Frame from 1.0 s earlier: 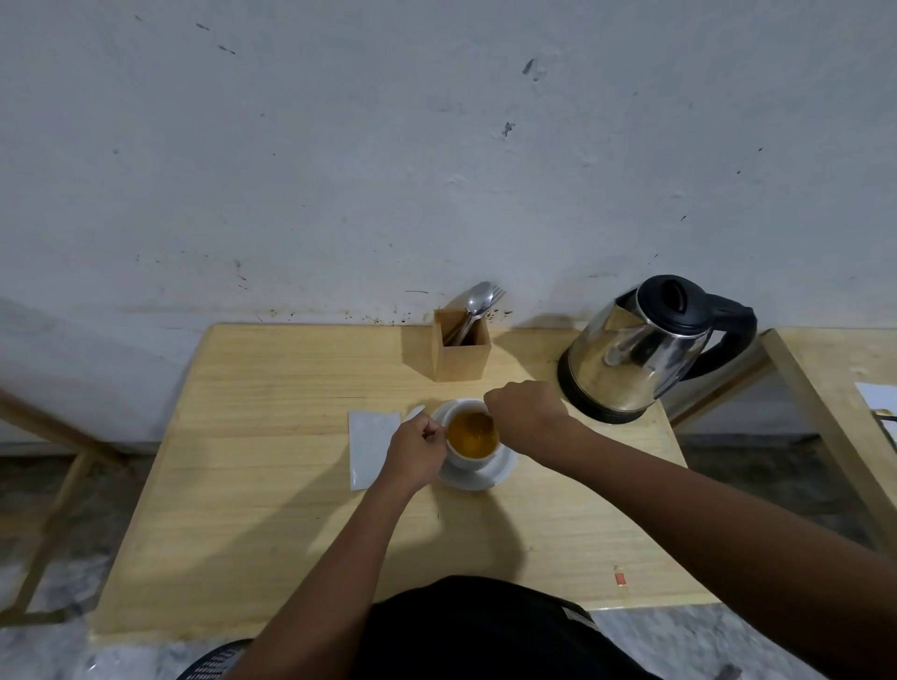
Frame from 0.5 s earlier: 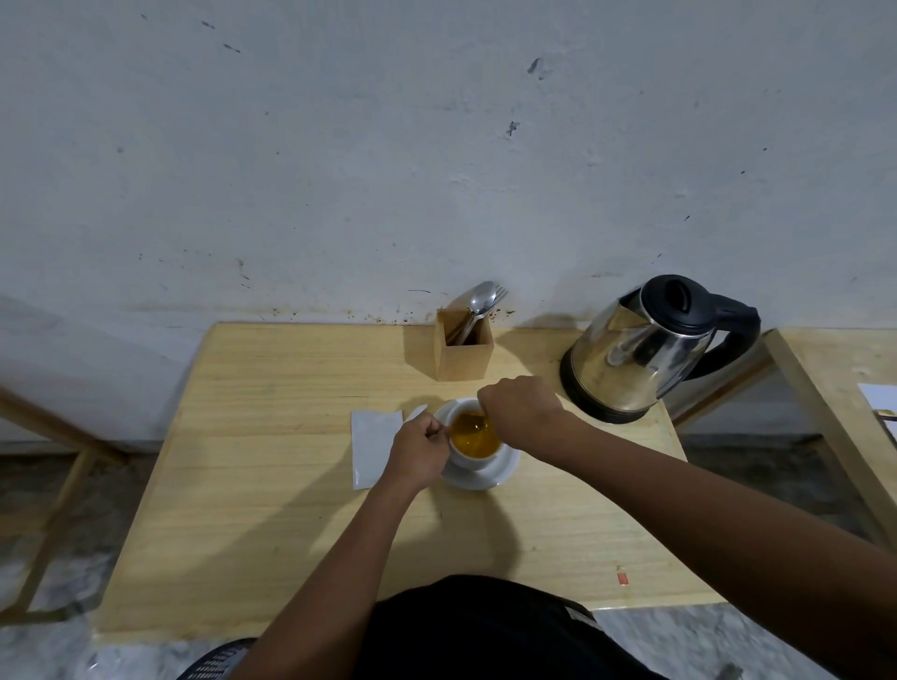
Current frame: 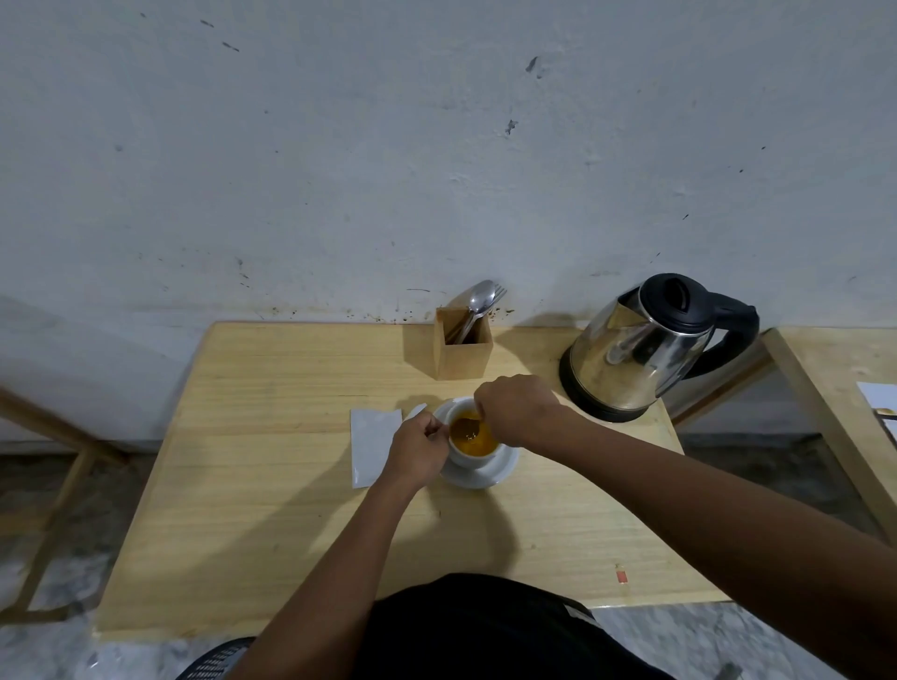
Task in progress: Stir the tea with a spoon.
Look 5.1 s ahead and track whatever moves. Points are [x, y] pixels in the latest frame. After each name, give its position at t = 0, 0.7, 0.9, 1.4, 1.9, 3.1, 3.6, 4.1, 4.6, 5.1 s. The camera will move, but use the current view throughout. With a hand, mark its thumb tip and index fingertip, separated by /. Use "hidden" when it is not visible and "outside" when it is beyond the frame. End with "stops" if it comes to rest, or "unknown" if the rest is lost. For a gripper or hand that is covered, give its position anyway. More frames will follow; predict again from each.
metal spoon: [476, 422] [493, 427] [502, 427] [520, 432] [516, 433] [527, 439] [550, 436] [541, 434] [542, 437] [543, 441]
right hand: [491, 416]/[490, 403] [521, 419]/[511, 413] [529, 423]/[521, 416] [546, 457]/[535, 438] [537, 461]/[529, 442] [556, 463]/[537, 460] [555, 451]/[548, 457] [550, 449]/[541, 458] [552, 462]/[551, 454] [549, 462]/[550, 457]

